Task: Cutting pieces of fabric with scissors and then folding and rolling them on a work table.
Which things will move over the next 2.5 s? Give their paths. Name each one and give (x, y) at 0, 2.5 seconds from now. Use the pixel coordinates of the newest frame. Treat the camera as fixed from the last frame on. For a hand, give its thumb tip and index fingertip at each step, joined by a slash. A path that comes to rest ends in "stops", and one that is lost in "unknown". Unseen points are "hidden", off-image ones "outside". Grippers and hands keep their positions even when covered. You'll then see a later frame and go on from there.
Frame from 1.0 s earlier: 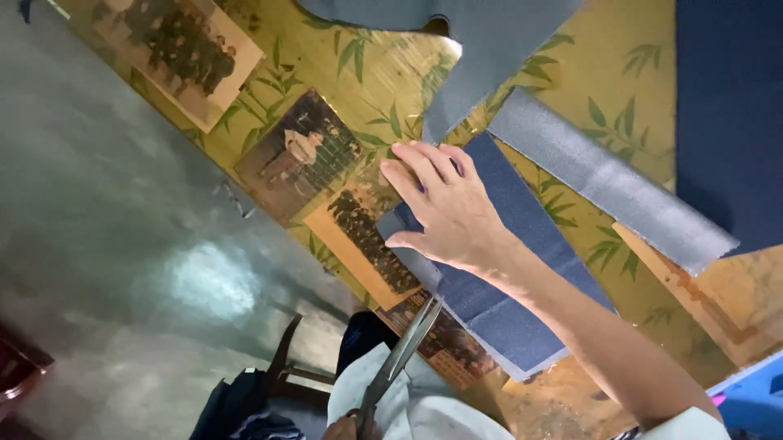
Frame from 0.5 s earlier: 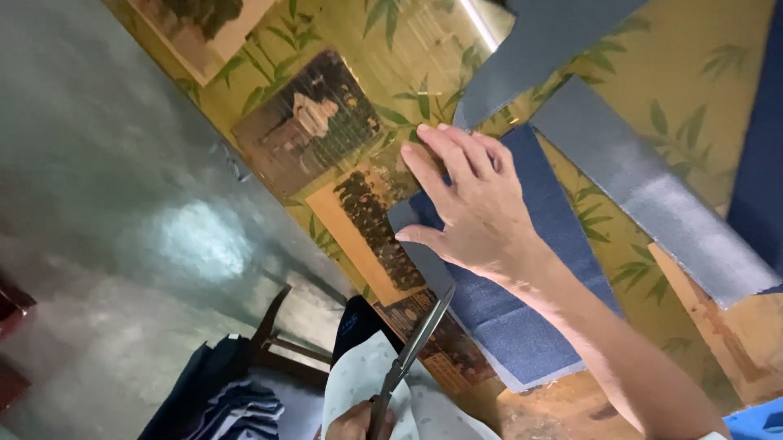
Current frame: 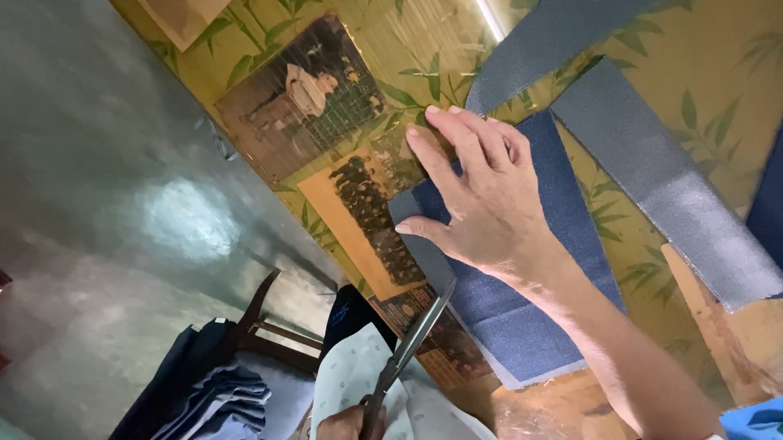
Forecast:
large metal scissors: (395, 364) (253, 302)
left hand: (385, 407)/(389, 409) (262, 349)/(251, 369)
right hand: (400, 227)/(412, 136) (457, 401)/(445, 375)

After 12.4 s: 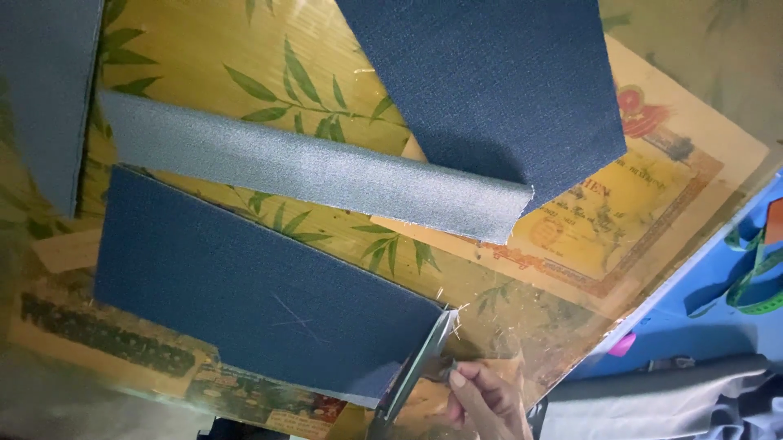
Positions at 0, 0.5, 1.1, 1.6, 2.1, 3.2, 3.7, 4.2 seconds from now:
large metal scissors: hidden hidden (325, 396) outside outside outside (301, 439) (283, 417)
blue fabric piece with chalk X and grey backing: (257, 293) (257, 293) (301, 302) (301, 301) (301, 301) (392, 377) (403, 308) (403, 308)
thin grey fabric scrap: (445, 336) (457, 331) (481, 372) (503, 383) (502, 401) outside outside outside
right hand: (457, 377)/(450, 375) (458, 384)/(455, 374) (507, 417)/(500, 422) (551, 412)/(544, 397) (548, 423)/(549, 413) outside outside (448, 385)/(502, 329)

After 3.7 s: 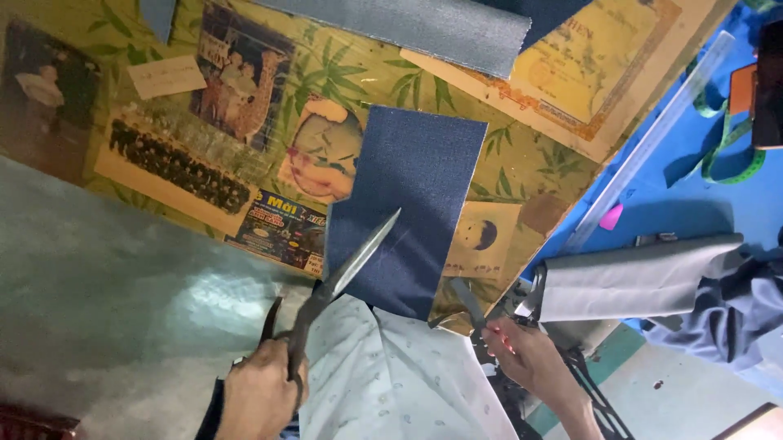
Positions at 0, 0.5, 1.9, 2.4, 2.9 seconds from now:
large metal scissors: (323, 296) (307, 271) (364, 320) (343, 324) (318, 305)
thin grey fabric scrap: (467, 303) (464, 309) (473, 274) (469, 270) hidden
left hand: (301, 362)/(285, 365) (273, 328)/(262, 336) (337, 364)/(321, 373) (309, 361)/(295, 373) (313, 345)/(300, 361)
right hand: (489, 336)/(494, 335) (452, 162)/(496, 137) (464, 277)/(471, 276) (462, 281)/(468, 281) unknown

